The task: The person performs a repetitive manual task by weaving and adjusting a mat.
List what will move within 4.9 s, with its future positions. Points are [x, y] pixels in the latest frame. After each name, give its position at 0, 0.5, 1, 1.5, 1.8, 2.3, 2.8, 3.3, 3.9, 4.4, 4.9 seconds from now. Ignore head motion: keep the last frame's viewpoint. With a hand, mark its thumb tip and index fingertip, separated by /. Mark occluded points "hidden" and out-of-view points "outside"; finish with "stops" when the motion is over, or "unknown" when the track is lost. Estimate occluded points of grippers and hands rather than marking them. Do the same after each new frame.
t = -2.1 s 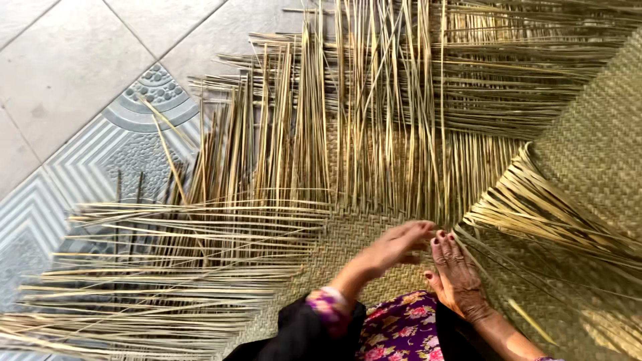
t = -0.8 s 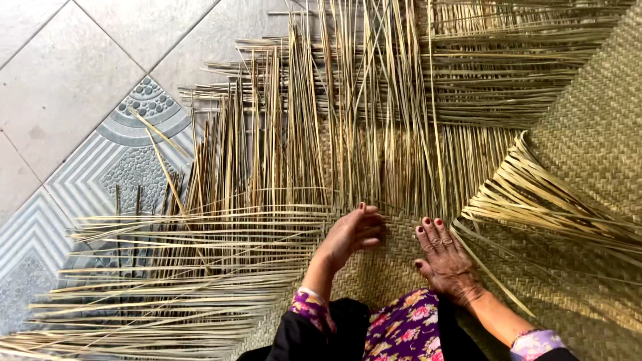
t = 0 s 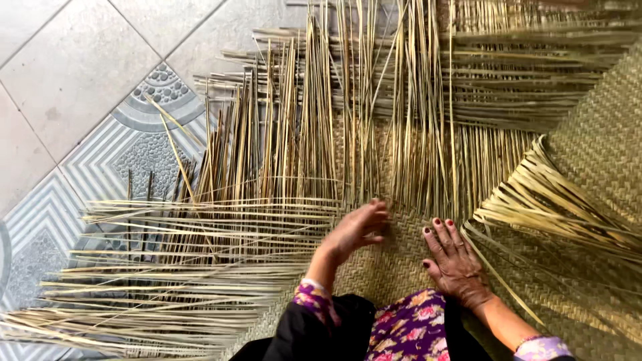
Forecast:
bunch of long lengthwise reed strands: [373, 122] [356, 129] [347, 130] [346, 136] [346, 136] [346, 136] [346, 136] [346, 136] [348, 134] [355, 131] [342, 130]
left hand: [375, 202]/[386, 204] [363, 212]/[371, 216] [345, 214]/[363, 222] [411, 251]/[412, 242] [379, 237]/[389, 237] [375, 235]/[382, 230] [353, 232]/[367, 235] [350, 235]/[361, 231] [342, 216]/[351, 221] [333, 226]/[345, 218] [327, 221]/[336, 220]

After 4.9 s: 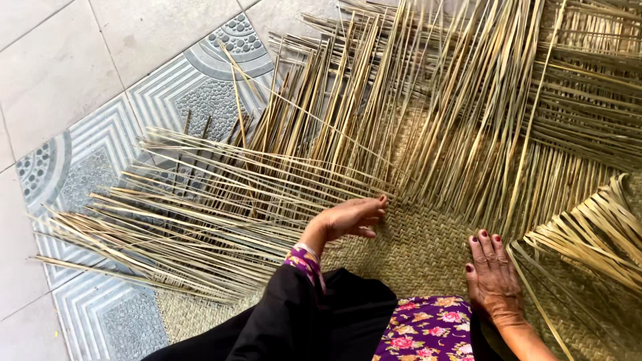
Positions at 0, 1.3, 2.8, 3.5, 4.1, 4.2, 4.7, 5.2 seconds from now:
bunch of long lengthwise reed strands: [413, 115] [436, 124] stops
left hand: [382, 200]/[385, 203] [417, 288]/[416, 250] [420, 289]/[422, 249] [417, 286]/[425, 245] [419, 288]/[428, 245] [419, 288]/[427, 246] [425, 287]/[427, 246] [426, 284]/[431, 246]
right hand: [471, 270]/[474, 240] [435, 284]/[435, 260] [447, 279]/[446, 256] [447, 277]/[449, 252] [457, 279]/[458, 256] [465, 274]/[464, 257] [458, 272]/[454, 256] [457, 276]/[456, 254]

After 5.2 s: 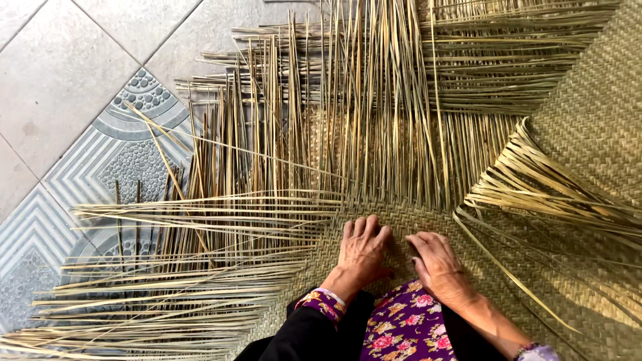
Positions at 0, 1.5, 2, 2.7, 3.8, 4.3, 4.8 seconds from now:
left hand: [391, 275]/[384, 238] [395, 268]/[388, 227] [397, 266]/[394, 215] [398, 262]/[393, 219] [394, 251]/[396, 218] [170, 322]/[172, 316] unknown
right hand: [417, 257]/[410, 236] [422, 243]/[417, 228] [421, 240]/[417, 218] [431, 236]/[425, 215] [429, 232]/[419, 220] [425, 233]/[420, 224] [422, 232]/[417, 216]

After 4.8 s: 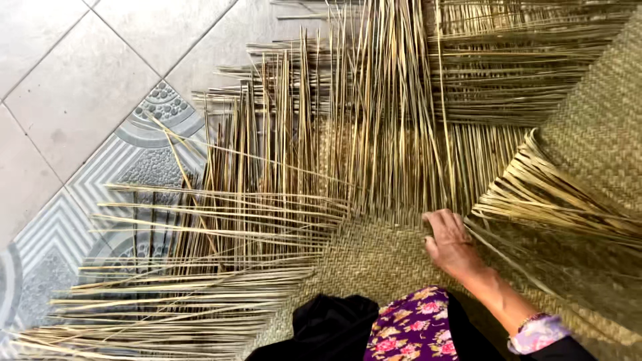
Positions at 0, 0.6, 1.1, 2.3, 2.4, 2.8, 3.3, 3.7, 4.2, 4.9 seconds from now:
bunch of pale crosswise reed strands: [229, 209] [230, 202] [233, 196] [225, 208] [225, 208] [225, 208] [221, 208] [224, 204] [226, 203] [228, 196]
right hand: [430, 241]/[425, 225] [430, 242]/[422, 221] [430, 237]/[424, 210] [357, 272]/[347, 253] [356, 269]/[346, 250] [354, 272]/[348, 252] [356, 263]/[346, 244] [355, 284]/[347, 252] [359, 256]/[352, 240] [371, 250]/[360, 234]

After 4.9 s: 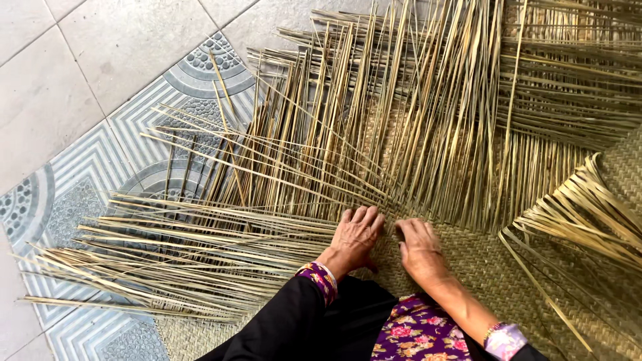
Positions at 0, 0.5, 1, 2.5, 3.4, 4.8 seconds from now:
bunch of pale crosswise reed strands: [271, 162] [273, 165] [274, 159] [279, 157] [251, 215] [250, 216]
left hand: [374, 272]/[379, 225] [374, 275]/[379, 225] [375, 274]/[383, 230] [381, 260]/[381, 204] [380, 257]/[379, 219] [378, 201]/[379, 208]
right hand: [402, 245]/[394, 226] [399, 250]/[393, 232] [403, 244]/[398, 223] [398, 239]/[397, 215] [393, 250]/[393, 228] [391, 264]/[384, 234]

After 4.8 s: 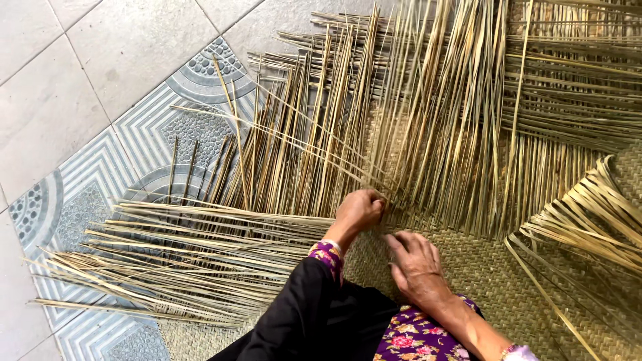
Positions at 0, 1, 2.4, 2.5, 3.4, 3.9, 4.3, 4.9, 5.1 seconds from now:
left hand: [380, 202]/[382, 210] [351, 232]/[349, 227] [405, 256]/[396, 221] [405, 257]/[397, 220] [403, 258]/[402, 211] [404, 256]/[405, 206] [405, 256]/[404, 214] [401, 263]/[407, 219] [402, 268]/[405, 222]
right hand: [394, 267]/[386, 237] [382, 266]/[373, 237] [416, 236]/[413, 221] [417, 235]/[411, 222] [415, 234]/[421, 218] [419, 230]/[421, 206] [417, 232]/[421, 221] [435, 286]/[430, 262] [480, 263]/[464, 259]

